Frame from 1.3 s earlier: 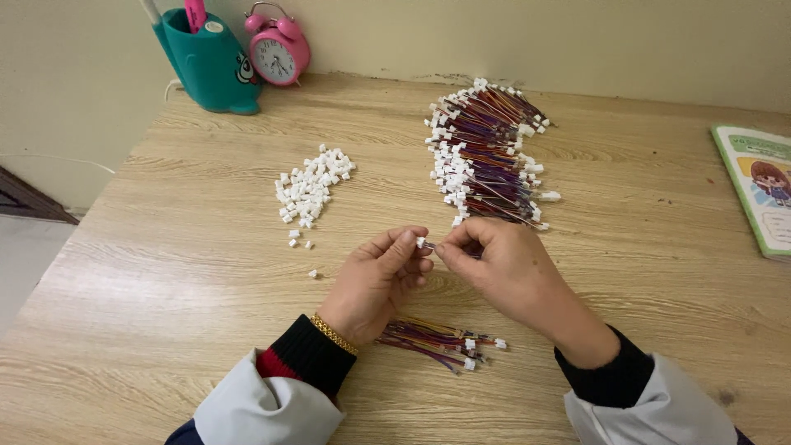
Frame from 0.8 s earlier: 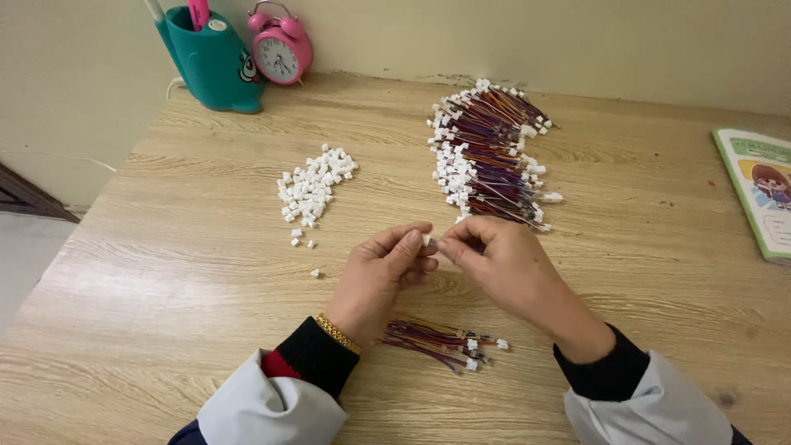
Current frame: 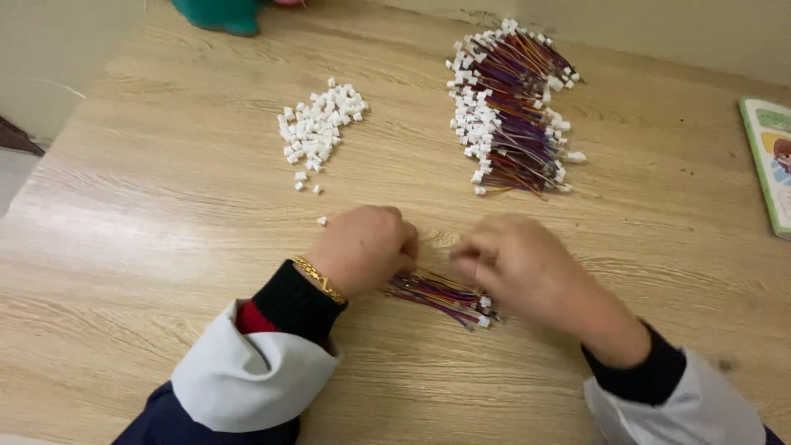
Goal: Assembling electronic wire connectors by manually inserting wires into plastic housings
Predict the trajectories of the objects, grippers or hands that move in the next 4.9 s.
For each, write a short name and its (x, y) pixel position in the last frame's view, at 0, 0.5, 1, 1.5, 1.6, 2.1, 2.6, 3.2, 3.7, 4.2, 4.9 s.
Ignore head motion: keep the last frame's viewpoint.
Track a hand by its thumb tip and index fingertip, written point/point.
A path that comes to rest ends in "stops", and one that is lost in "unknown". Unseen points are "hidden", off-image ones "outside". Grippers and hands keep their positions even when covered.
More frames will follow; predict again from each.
orange wire: hidden (440, 241) (466, 218) (445, 210) (445, 207) (450, 201) (453, 206) (462, 196) (461, 196) (463, 194) (462, 201)
left hand: (415, 266)/(409, 258) (422, 234)/(417, 229) (447, 216)/(445, 219) (434, 207)/(431, 209) (418, 188)/(422, 177) (356, 119)/(356, 122) (379, 147)/(376, 152) (440, 204)/(435, 189) stops
right hand: (454, 263)/(454, 262) (468, 268)/(476, 263) (484, 223)/(485, 210) (454, 216)/(452, 223) (456, 213)/(455, 216) (461, 206)/(458, 210) (463, 210)/(459, 213) (476, 201)/(469, 206) (474, 199)/(467, 203) (476, 200)/(475, 203) (473, 202)/(472, 211)

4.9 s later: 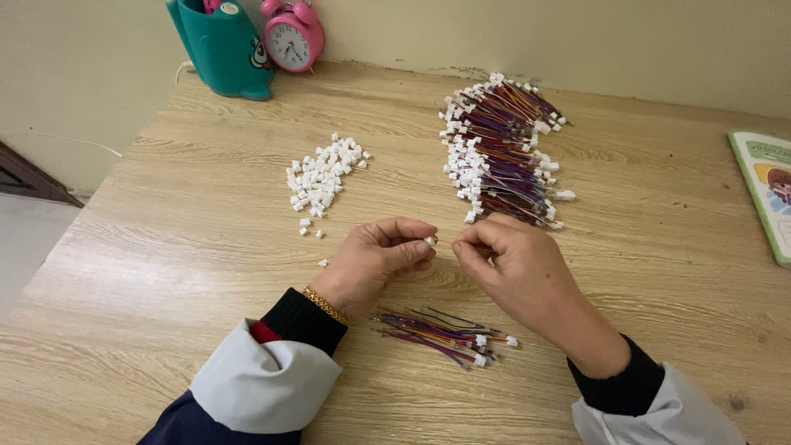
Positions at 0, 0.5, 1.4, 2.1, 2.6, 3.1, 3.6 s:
orange wire: (449, 244) (448, 245) (485, 170) hidden hidden hidden hidden
white plastic connector housing: (430, 241) (433, 245) (475, 169) hidden hidden hidden hidden
black wire: hidden hidden (454, 318) (459, 305) (468, 276) (450, 260) (459, 242)
left hand: (430, 247)/(431, 234) (432, 249)/(433, 236) (440, 278)/(442, 265) (446, 298)/(435, 289) (433, 262)/(438, 261) (438, 255)/(438, 254) (356, 158)/(356, 159)
right hand: (459, 244)/(459, 252) (457, 245)/(460, 252) (485, 185)/(482, 178) (470, 297)/(468, 297) (492, 284)/(491, 291) (464, 260)/(458, 260) (468, 245)/(470, 254)

